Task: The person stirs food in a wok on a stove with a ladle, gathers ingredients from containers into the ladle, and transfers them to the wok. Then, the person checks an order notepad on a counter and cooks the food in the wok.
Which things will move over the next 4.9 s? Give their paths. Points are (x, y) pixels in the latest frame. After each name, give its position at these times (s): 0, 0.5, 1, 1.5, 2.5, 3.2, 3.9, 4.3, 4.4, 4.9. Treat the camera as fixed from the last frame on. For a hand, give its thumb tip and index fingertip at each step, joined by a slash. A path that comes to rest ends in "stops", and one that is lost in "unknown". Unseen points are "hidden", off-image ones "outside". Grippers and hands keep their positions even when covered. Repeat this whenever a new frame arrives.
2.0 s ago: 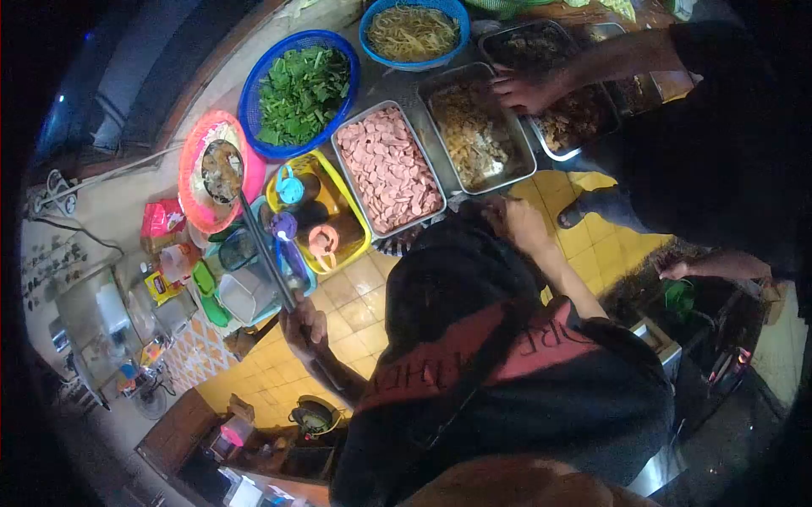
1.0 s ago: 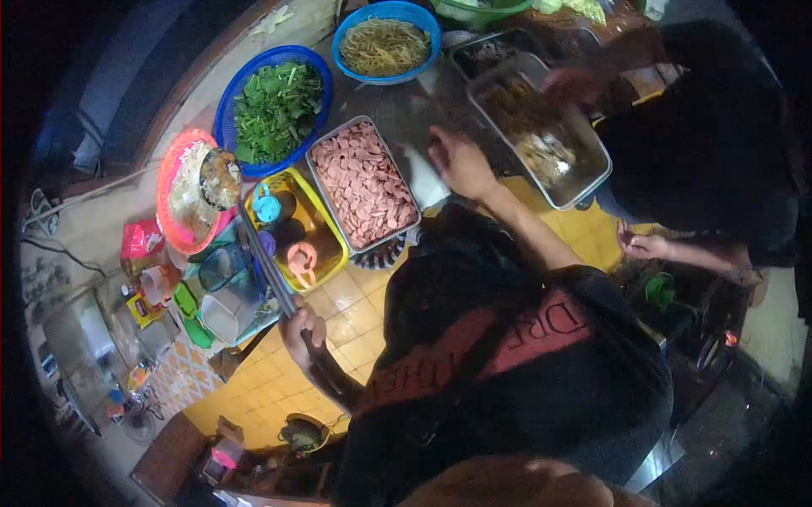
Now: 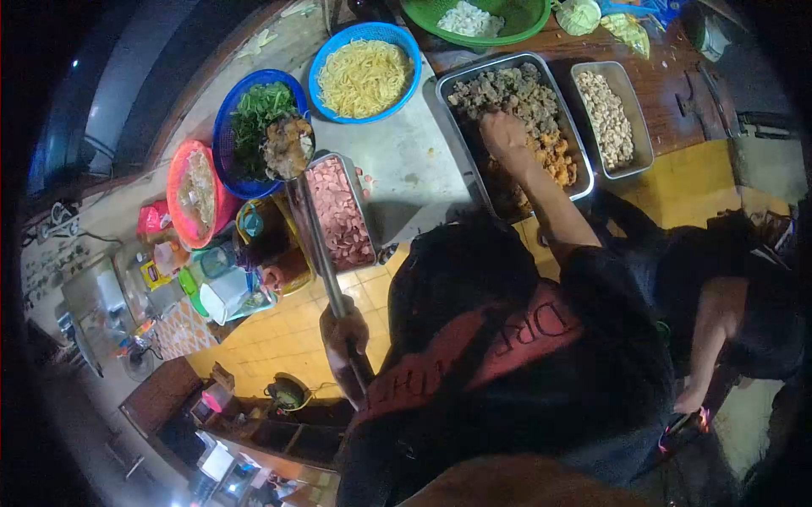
long-handled metal ladle: (304, 209) (388, 209) (415, 213) (404, 212) (411, 204) stops
left hand: (347, 310)/(349, 301) (382, 342)/(385, 330) (392, 328)/(400, 311) (390, 327)/(398, 313) (400, 313)/(402, 301) (400, 310)/(404, 289) stops
right hand: (486, 121)/(490, 120) (479, 104)/(475, 97) (432, 141)/(433, 128) (504, 116)/(502, 105) (501, 123)/(502, 118) (483, 120)/(477, 102) (494, 122)/(497, 118) (489, 121)/(486, 116) (488, 120)/(479, 110) (504, 135)/(506, 127)

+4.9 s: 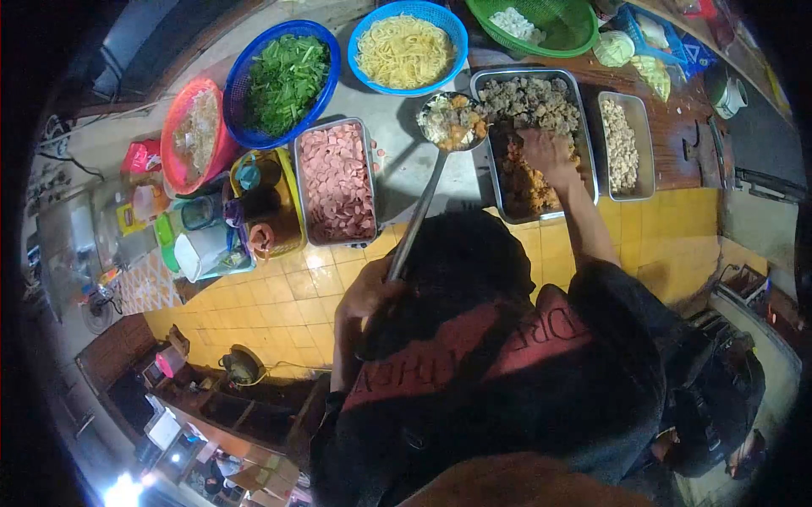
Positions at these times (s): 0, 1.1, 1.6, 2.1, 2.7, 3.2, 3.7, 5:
right hand: (531, 138)/(534, 132) (538, 138)/(525, 117) (532, 124)/(532, 122) (495, 121)/(495, 108) (519, 126)/(516, 108) (504, 112)/(497, 98) (500, 123)/(494, 104) (507, 128)/(502, 120)

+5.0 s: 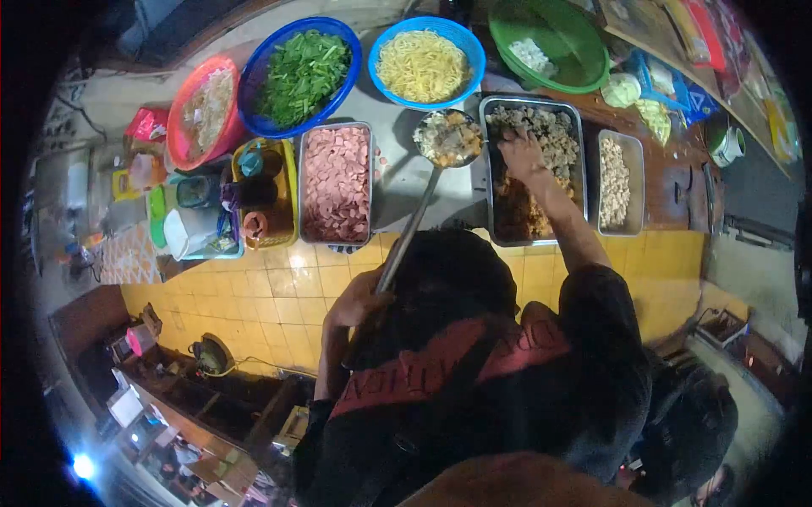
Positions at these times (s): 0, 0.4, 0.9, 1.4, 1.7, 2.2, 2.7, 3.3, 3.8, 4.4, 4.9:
long-handled metal ladle: (428, 193) (429, 206) (365, 275) (304, 409) (323, 449) (313, 474) (310, 478) (326, 492) (329, 484) stops
left hand: (392, 295)/(391, 283) (395, 311)/(399, 301) (378, 388)/(381, 365) (361, 452)/(362, 447) (340, 458)/(343, 457) (298, 470)/(301, 467) (294, 479)/(297, 473) (339, 499)/(341, 495) (338, 489)/(339, 485) (344, 450)/(344, 447) (346, 449)/(345, 445)
right hand: (509, 154)/(504, 146) (493, 140)/(487, 129) (345, 214)/(334, 200) (272, 410)/(253, 403) (335, 452)/(331, 441) (303, 475)/(305, 473) (295, 478)/(299, 478) (309, 486)/(310, 487) (315, 483)/(316, 481) (408, 492)/(412, 493) (409, 492)/(410, 490)

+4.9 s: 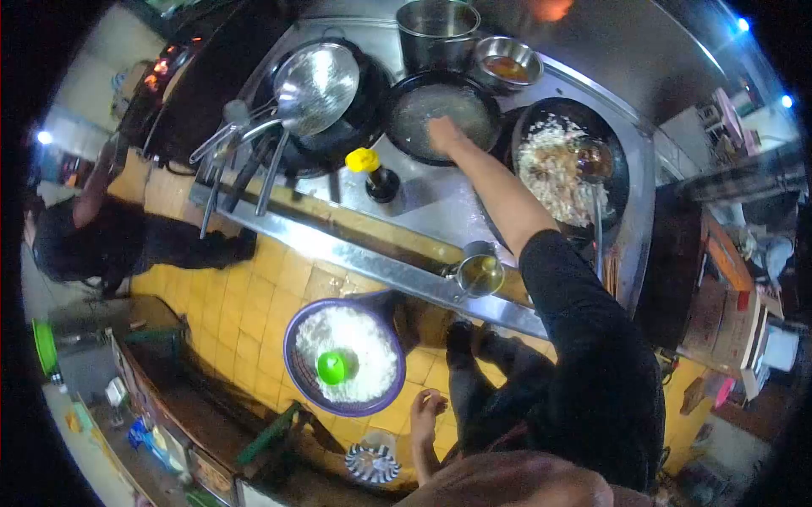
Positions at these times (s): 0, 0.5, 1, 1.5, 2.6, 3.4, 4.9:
long-handled metal ladle: (598, 213) (598, 213) (606, 236) (629, 244) (685, 304) (728, 437) hidden
left hand: (435, 391)/(437, 390) (487, 355)/(483, 351) (570, 332)/(565, 324) (559, 343)/(554, 333) unknown
right hand: (432, 135)/(433, 134) (539, 274)/(537, 266) (594, 328)/(601, 317) (612, 293)/(607, 286) (619, 316)/(618, 307) (548, 443)/(551, 443) (637, 476)/(637, 475)

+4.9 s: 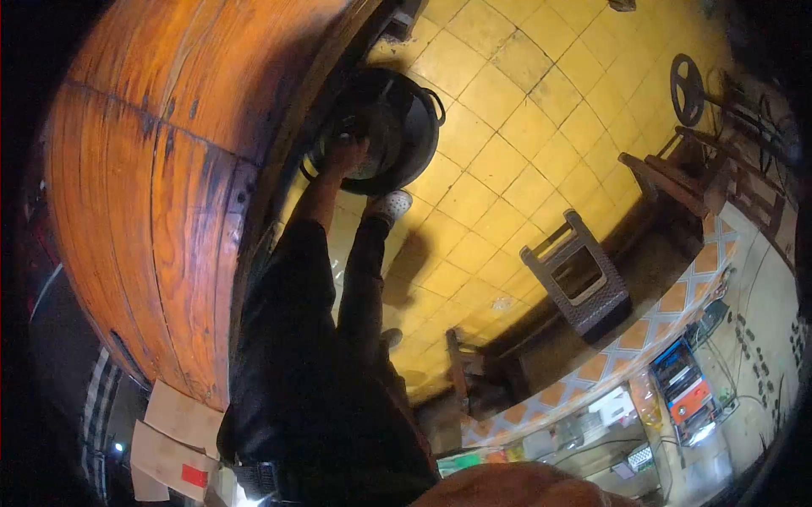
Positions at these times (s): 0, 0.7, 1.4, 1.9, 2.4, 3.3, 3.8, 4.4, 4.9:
left hand: (360, 150)/(363, 135) (377, 166)/(360, 155) (507, 140)/(490, 136) unknown
right hand: (465, 408)/(460, 410) (489, 388)/(484, 392) (628, 278)/(623, 283) (652, 113)/(642, 112) (664, 42)/(655, 43) outside unknown

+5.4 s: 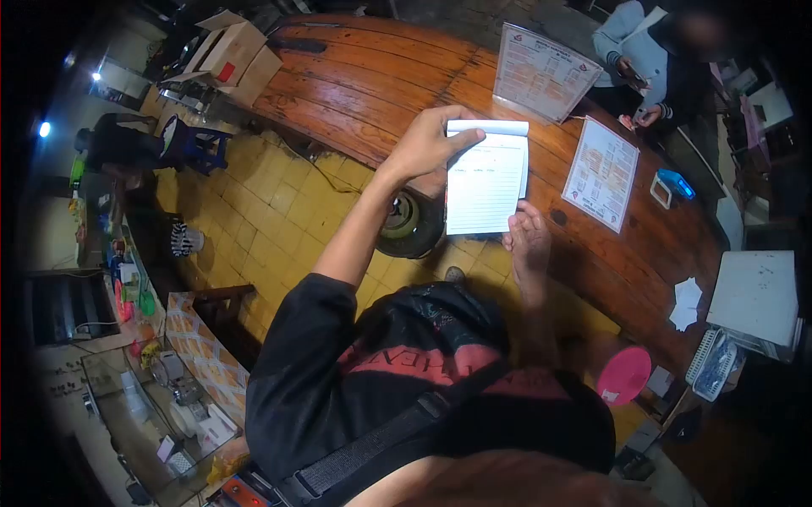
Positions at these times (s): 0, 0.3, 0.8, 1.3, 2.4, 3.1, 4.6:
white order notepad: (485, 181) (493, 177) (489, 166) (489, 167) (342, 134) (264, 127) (223, 89)
left hand: (482, 132)/(478, 129) (491, 123)/(485, 141) (454, 120)/(471, 144) (466, 177)/(470, 164) (361, 160)/(367, 146) (242, 193)/(249, 185) (198, 102)/(199, 99)
right hand: (512, 213)/(509, 202) (511, 213)/(507, 206) (509, 203)/(505, 201) (499, 200)/(499, 199) (410, 171)/(410, 172) (319, 143)/(323, 143) (197, 120)/(200, 118)

